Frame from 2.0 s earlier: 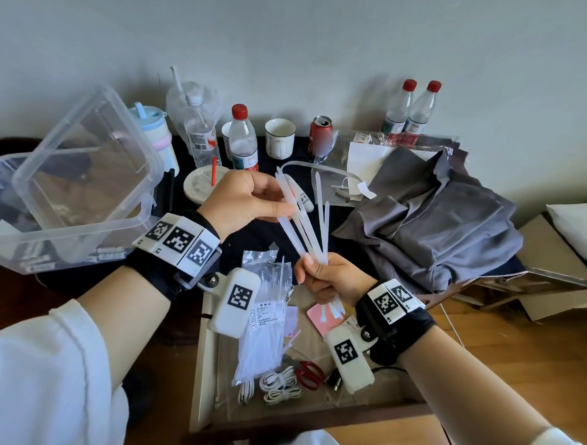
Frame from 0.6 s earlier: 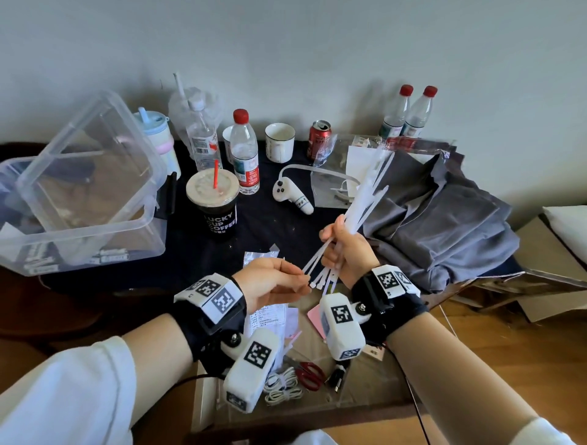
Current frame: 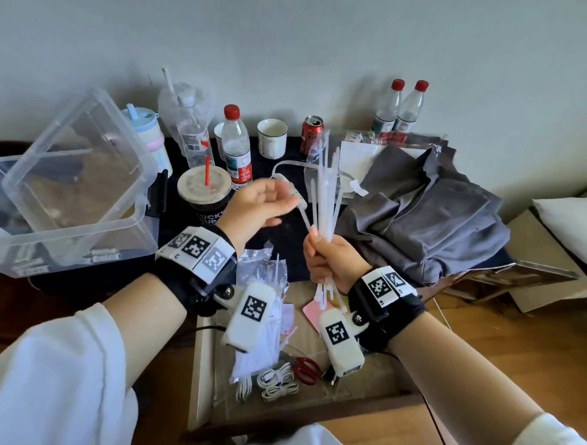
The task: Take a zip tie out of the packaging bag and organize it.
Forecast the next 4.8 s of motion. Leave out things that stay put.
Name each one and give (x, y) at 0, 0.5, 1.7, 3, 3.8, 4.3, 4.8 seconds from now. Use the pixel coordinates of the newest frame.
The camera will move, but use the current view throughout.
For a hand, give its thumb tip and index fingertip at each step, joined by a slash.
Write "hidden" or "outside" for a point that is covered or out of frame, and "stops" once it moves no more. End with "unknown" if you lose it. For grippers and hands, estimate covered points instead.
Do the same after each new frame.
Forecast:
bunch of white zip ties: (325, 216) (310, 228) (319, 243) (328, 241) (343, 238) (342, 238) (351, 240)
left hand: (298, 200)/(294, 186) (308, 204)/(311, 193) (302, 205)/(298, 199) (291, 191)/(285, 184) (289, 193)/(270, 171) (286, 195)/(300, 185) (257, 154)/(270, 153)
right hand: (310, 226)/(313, 253) (297, 245)/(309, 272) (310, 261)/(324, 284) (330, 240)/(337, 274) (340, 234)/(343, 262) (330, 240)/(336, 264) (337, 245)/(344, 268)

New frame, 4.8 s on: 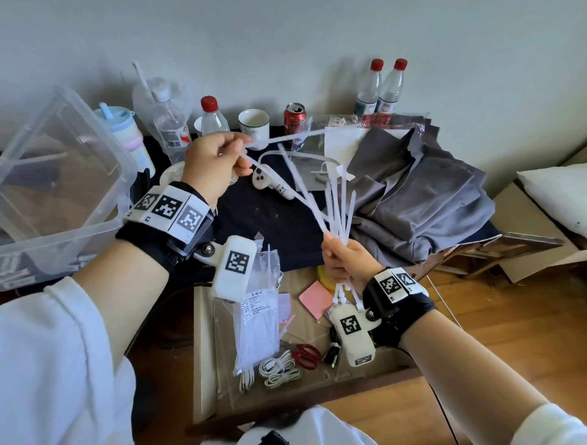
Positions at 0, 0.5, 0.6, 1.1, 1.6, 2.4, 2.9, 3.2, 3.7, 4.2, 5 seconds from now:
bunch of white zip ties: (338, 223) (345, 211) (342, 203) (334, 192) (342, 180) (323, 168) (291, 201) (296, 202) (308, 208) (305, 221) (292, 231)
clear zip tie packaging bag: (257, 308) (257, 308) (257, 308) (257, 308) (257, 308) (257, 308) (257, 308) (257, 308) (257, 308) (256, 294) (256, 309)
left hand: (236, 144)/(249, 142) (253, 177)/(260, 168) (271, 202)/(279, 195) (282, 227)/(290, 221) (279, 220)/(288, 230) (279, 190)/(286, 187) (296, 194)/(306, 184) (301, 195)/(302, 197) (244, 237)/(234, 227) (239, 252)/(246, 253) (246, 266)/(256, 268)
right hand: (325, 230)/(333, 252) (332, 217)/(324, 222) (328, 208)/(319, 208) (314, 193)/(306, 213) (334, 167)/(318, 209) (303, 193)/(301, 208) (278, 217)/(279, 221) unknown

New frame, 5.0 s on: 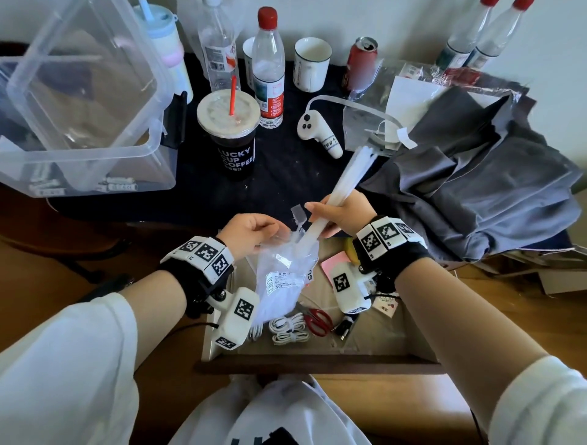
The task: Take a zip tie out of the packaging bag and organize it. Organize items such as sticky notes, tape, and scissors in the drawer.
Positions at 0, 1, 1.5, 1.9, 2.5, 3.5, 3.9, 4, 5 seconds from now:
bunch of white zip ties: (338, 197) (322, 222) (295, 254) hidden hidden hidden hidden hidden hidden
clear zip tie packaging bag: (282, 275) (282, 288) (281, 277) (279, 235) (297, 224) (347, 242) stops
left hand: (278, 225)/(288, 231) (276, 235)/(293, 238) (261, 223)/(286, 226) (252, 182)/(279, 191) (262, 164)/(294, 166) (257, 287)/(257, 281) (250, 302)/(249, 307) (251, 302)/(249, 304) (220, 247)/(231, 252)
right hand: (304, 204)/(311, 218) (285, 226)/(291, 243) (300, 214)/(306, 194) (294, 227)/(333, 154) (322, 200)/(317, 201) (366, 254)/(376, 257) (291, 296)/(287, 282) (294, 297)/(292, 286) (256, 281)/(263, 271)

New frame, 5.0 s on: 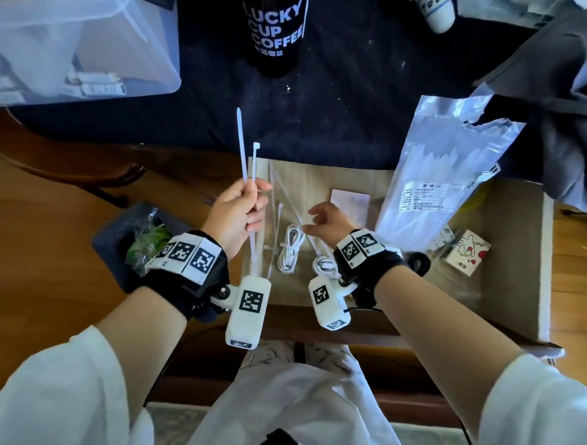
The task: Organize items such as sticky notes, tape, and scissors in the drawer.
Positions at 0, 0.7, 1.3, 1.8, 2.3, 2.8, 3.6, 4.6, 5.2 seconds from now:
small bunch of loose white zip ties: (249, 188) (231, 200) (234, 204) (299, 199) (264, 188) (299, 184) (343, 202) (315, 217) (294, 213)
left hand: (253, 183)/(269, 192) (235, 197)/(248, 204) (249, 199)/(269, 199) (305, 204)/(320, 216) (269, 184)/(286, 201) (322, 192)/(340, 207) (352, 209)/(358, 230) (322, 226)/(323, 245) (303, 223)/(306, 242)
right hand: (298, 225)/(307, 212) (311, 223)/(309, 221) (309, 226)/(307, 231) (302, 202)/(305, 199) (273, 261)/(270, 255) (359, 211)/(352, 233) (346, 238)/(345, 253) (376, 250)/(374, 247) (380, 248)/(375, 238)

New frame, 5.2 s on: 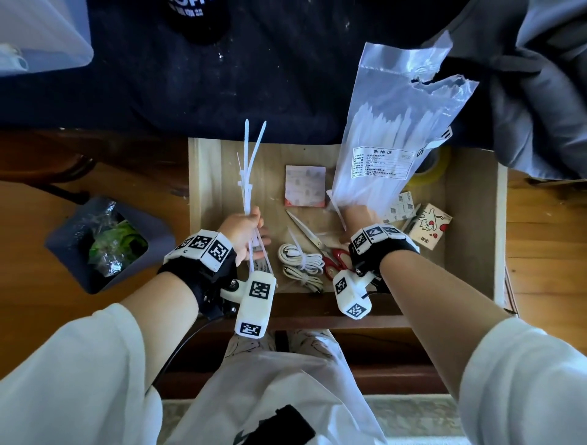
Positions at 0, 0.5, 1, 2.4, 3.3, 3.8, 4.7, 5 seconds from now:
small bunch of loose white zip ties: (249, 197) (253, 196) (294, 192) (261, 196) (308, 188) (333, 221) (308, 211) (310, 207)
left hand: (260, 208)/(263, 228) (266, 206)/(271, 226) (306, 205)/(312, 219) (281, 210)/(292, 211) (330, 202)/(344, 209) (338, 229)/(339, 246) (316, 221)/(322, 234) (319, 220)/(324, 232)
right hand: (346, 229)/(341, 218) (345, 221)/(340, 213) (314, 204)/(320, 204) (344, 216)/(343, 217) (325, 229)/(332, 238) (399, 244)/(399, 263) (390, 228)/(399, 225) (390, 231)/(398, 227)

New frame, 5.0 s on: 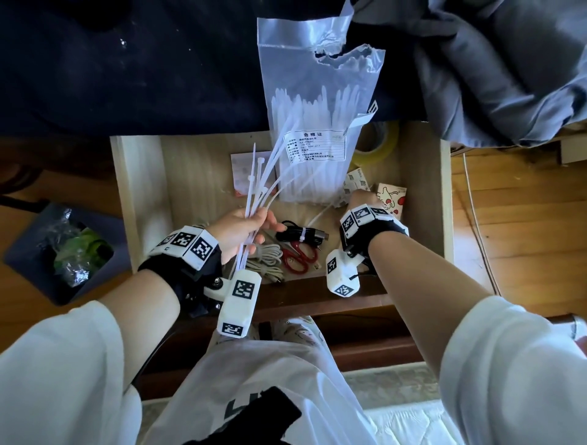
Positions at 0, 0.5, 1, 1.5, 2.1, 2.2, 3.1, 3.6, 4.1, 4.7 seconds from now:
small bunch of loose white zip ties: (255, 197) (258, 200) (274, 204) (251, 199) (261, 190) (272, 188) (234, 200) (227, 200) (238, 199) (247, 195)
left hand: (267, 210)/(271, 222) (270, 211)/(275, 223) (289, 205)/(291, 215) (264, 202)/(276, 221) (283, 206)/(299, 220) (294, 205)/(310, 215) (250, 209)/(268, 221) (244, 209)/(262, 219) (259, 215)/(275, 218) (273, 214)/(288, 217)
right hand: (348, 213)/(357, 208) (340, 217)/(345, 215) (310, 214)/(320, 213) (346, 221)/(353, 212) (347, 235)/(341, 234) (341, 219)/(344, 214) (330, 260)/(331, 256) (317, 271)/(335, 267) (337, 277)/(335, 272) (356, 255)/(340, 251)

